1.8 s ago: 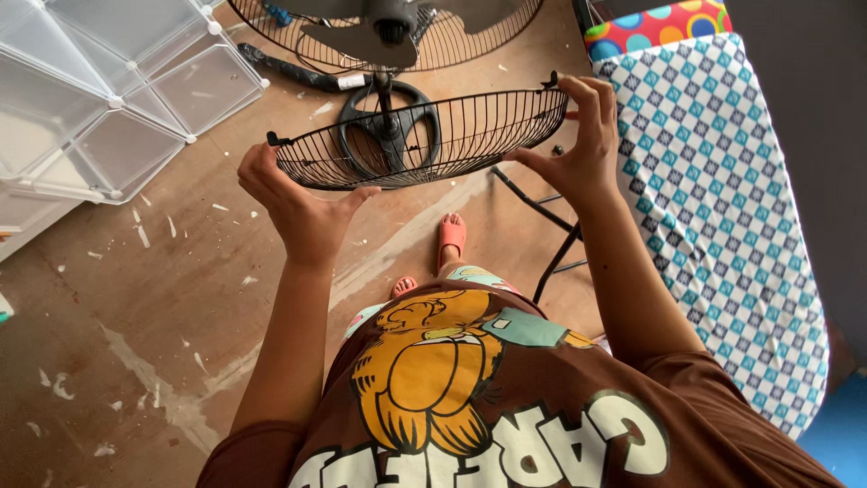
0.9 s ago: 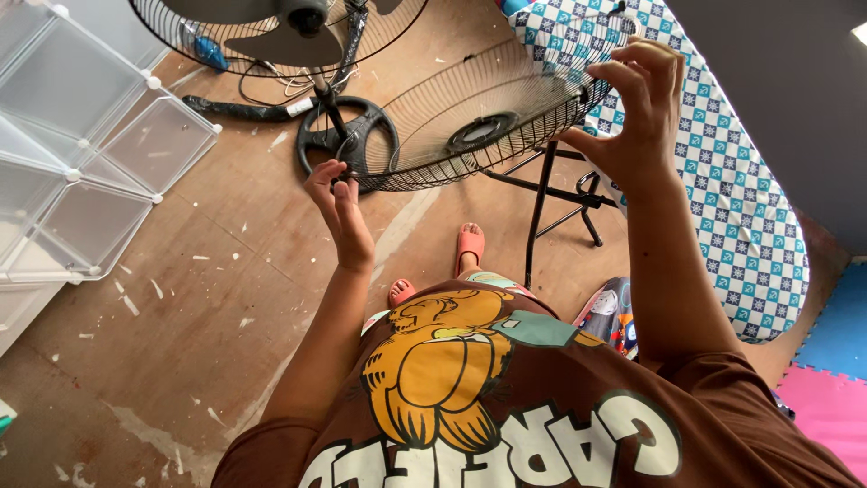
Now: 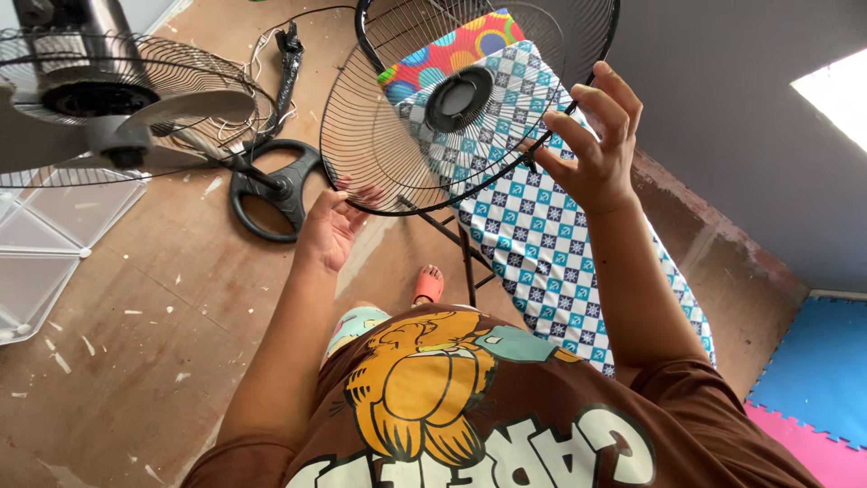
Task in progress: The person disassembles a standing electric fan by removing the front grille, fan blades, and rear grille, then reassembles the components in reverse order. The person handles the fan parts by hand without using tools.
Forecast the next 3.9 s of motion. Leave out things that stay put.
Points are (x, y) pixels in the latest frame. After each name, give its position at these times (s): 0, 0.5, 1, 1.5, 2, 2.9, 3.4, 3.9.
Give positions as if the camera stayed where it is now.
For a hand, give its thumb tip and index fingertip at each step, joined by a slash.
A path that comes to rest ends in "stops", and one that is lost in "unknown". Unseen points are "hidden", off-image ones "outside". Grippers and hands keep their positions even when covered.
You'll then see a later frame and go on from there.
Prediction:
black wire front fan grille: (461, 95) (470, 9) outside outside outside outside (504, 77) (504, 77)
left hand: (341, 192)/(349, 179) (354, 131)/(356, 123) (362, 100)/(349, 91) (363, 98)/(347, 84) (364, 100)/(346, 86) (367, 98)/(336, 95) (356, 174)/(324, 154) (377, 249)/(404, 232)
right hand: (525, 139)/(549, 122) (584, 90)/(668, 41) (518, 74)/(537, 53) (505, 84)/(525, 65) (503, 91)/(524, 73) (501, 105)/(519, 89) (494, 114)/(492, 109) (416, 164)/(420, 135)

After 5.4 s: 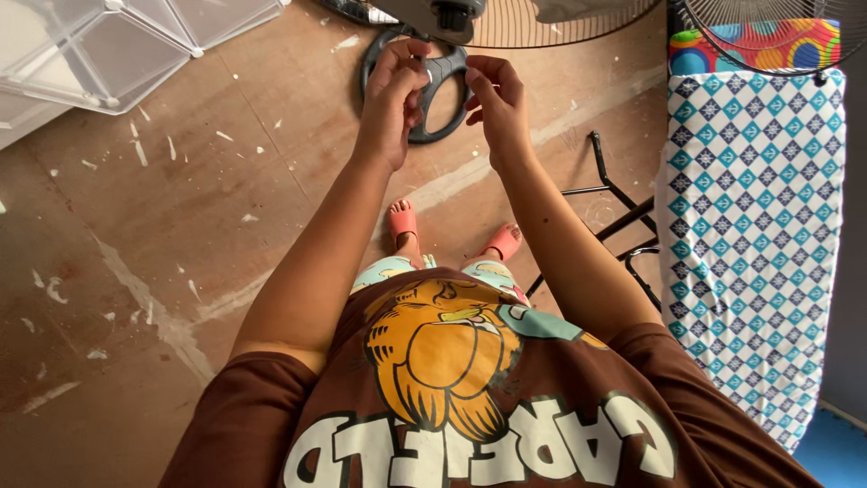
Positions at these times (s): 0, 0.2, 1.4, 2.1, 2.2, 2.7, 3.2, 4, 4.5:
black blade cap nut: (454, 18) (454, 18) (486, 37) (478, 40) (480, 39) (485, 36) (484, 42) (482, 39) (479, 45)
left hand: (420, 78)/(424, 53) (425, 66)/(427, 49) (401, 4)/(409, 13) (395, 5)/(396, 17) (394, 6)/(397, 19) (397, 3)/(401, 15) (428, 91)/(445, 42) (441, 87)/(458, 39) (426, 87)/(437, 42)
right hand: (473, 72)/(469, 64) (484, 60)/(465, 59) (500, 45)/(464, 56) (480, 49)/(471, 59) (449, 63)/(494, 61) (456, 46)/(496, 57) (495, 49)/(478, 60) (460, 72)/(490, 60) (450, 57)/(488, 55)

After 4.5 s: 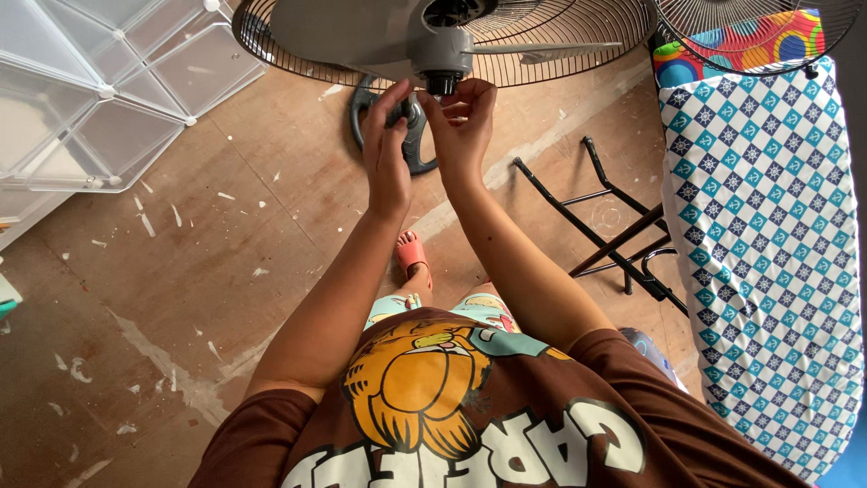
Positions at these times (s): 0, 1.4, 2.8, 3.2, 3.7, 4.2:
left hand: (400, 127)/(406, 85) (387, 113)/(409, 91) (422, 121)/(441, 94) (416, 120)/(442, 99) (429, 126)/(430, 92) (428, 124)/(437, 93)
right hand: (421, 96)/(458, 89) (434, 112)/(472, 107) (462, 97)/(447, 95) (471, 93)/(434, 91) (462, 93)/(426, 94) (454, 96)/(448, 100)

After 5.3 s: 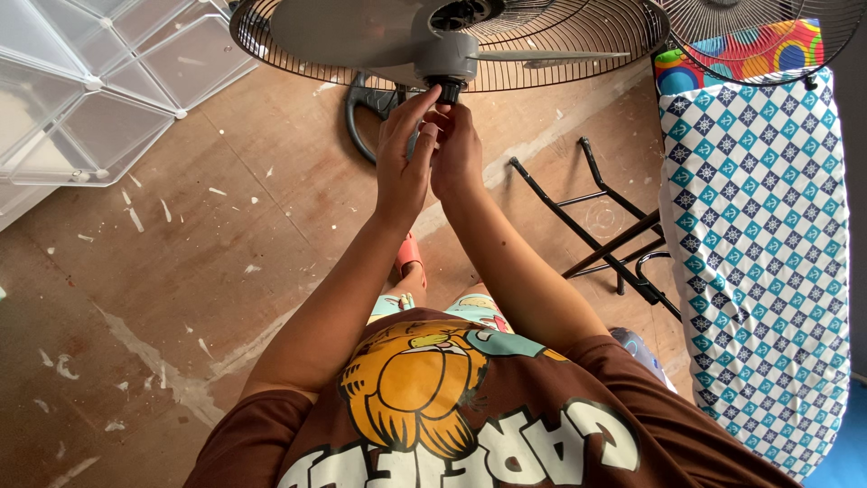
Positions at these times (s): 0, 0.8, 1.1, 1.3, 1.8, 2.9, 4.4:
black blade cap nut: (446, 91) (442, 89) (441, 91) (442, 92) (437, 93) (448, 118) (728, 37)
left hand: (432, 128)/(437, 93) (428, 128)/(426, 91) (427, 127)/(423, 94) (431, 131)/(426, 96) (423, 139)/(415, 99) (397, 158)/(392, 122) (653, 81)/(695, 15)
right hand: (458, 104)/(440, 106) (465, 97)/(434, 102) (465, 99)/(433, 102) (466, 98)/(436, 101) (459, 98)/(428, 106) (470, 121)/(436, 133) (735, 47)/(690, 64)

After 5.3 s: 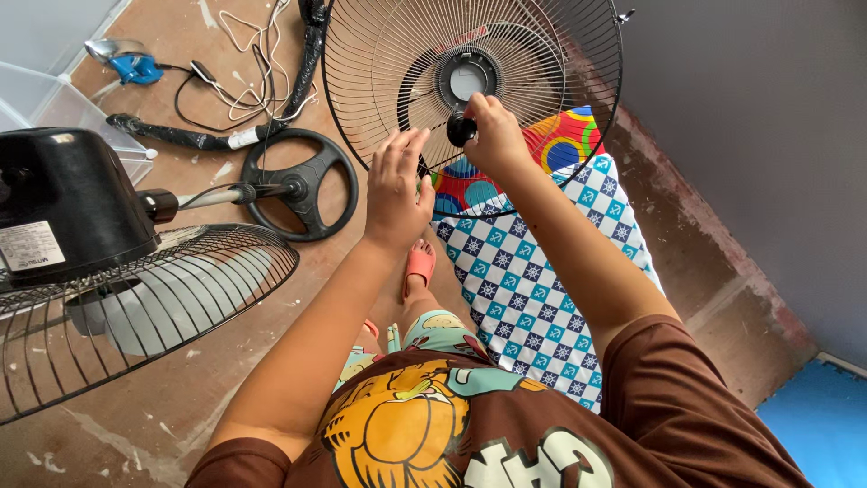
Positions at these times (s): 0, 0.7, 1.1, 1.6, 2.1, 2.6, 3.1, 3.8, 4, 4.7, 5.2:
black blade cap nut: (461, 129) (460, 127) (460, 122) (462, 100) (465, 78) (467, 54) stops
gray fan blade assembly: (135, 301) (135, 301) (135, 301) (135, 301) (135, 301) (135, 301) (135, 301) (135, 301) (135, 301) (135, 301) (48, 265)
left hand: (426, 178)/(425, 130) (432, 171)/(427, 122) (430, 171)/(425, 120) (408, 195)/(392, 135) (298, 249)/(243, 199) (51, 354)/outside outside (35, 310)/outside (24, 294)/outside (52, 270)/outside (33, 274)/outside
right hand: (471, 141)/(471, 114) (470, 143)/(468, 111) (453, 142)/(469, 97) (421, 181)/(430, 133) (332, 217)/(325, 166) (174, 288)/(134, 261) (133, 311)/(95, 301) (172, 269)/(143, 256) (185, 259)/(145, 236) (245, 221)/(210, 204) (235, 212)/(215, 210)

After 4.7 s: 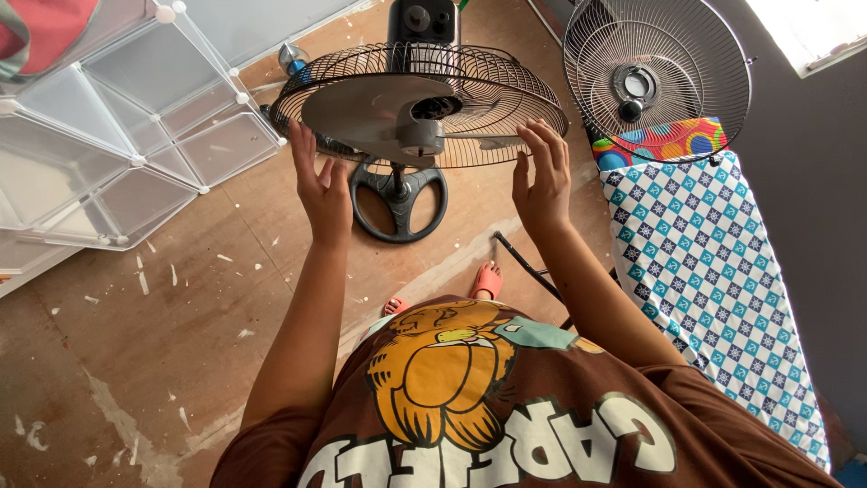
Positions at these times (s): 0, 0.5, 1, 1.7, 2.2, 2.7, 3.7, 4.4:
left hand: (339, 164)/(293, 121) (339, 157)/(300, 109) (323, 155)/(300, 119) (319, 126)/(317, 125) (328, 134)/(320, 134) (327, 133)/(320, 134) (409, 170)/(379, 164) (409, 159)/(361, 160)
right hand: (523, 153)/(520, 128) (523, 143)/(516, 135) (518, 138)/(515, 133) (520, 140)/(515, 137) (520, 140)/(516, 142) (517, 143)/(514, 140) (443, 143)/(443, 135) (436, 143)/(436, 142)

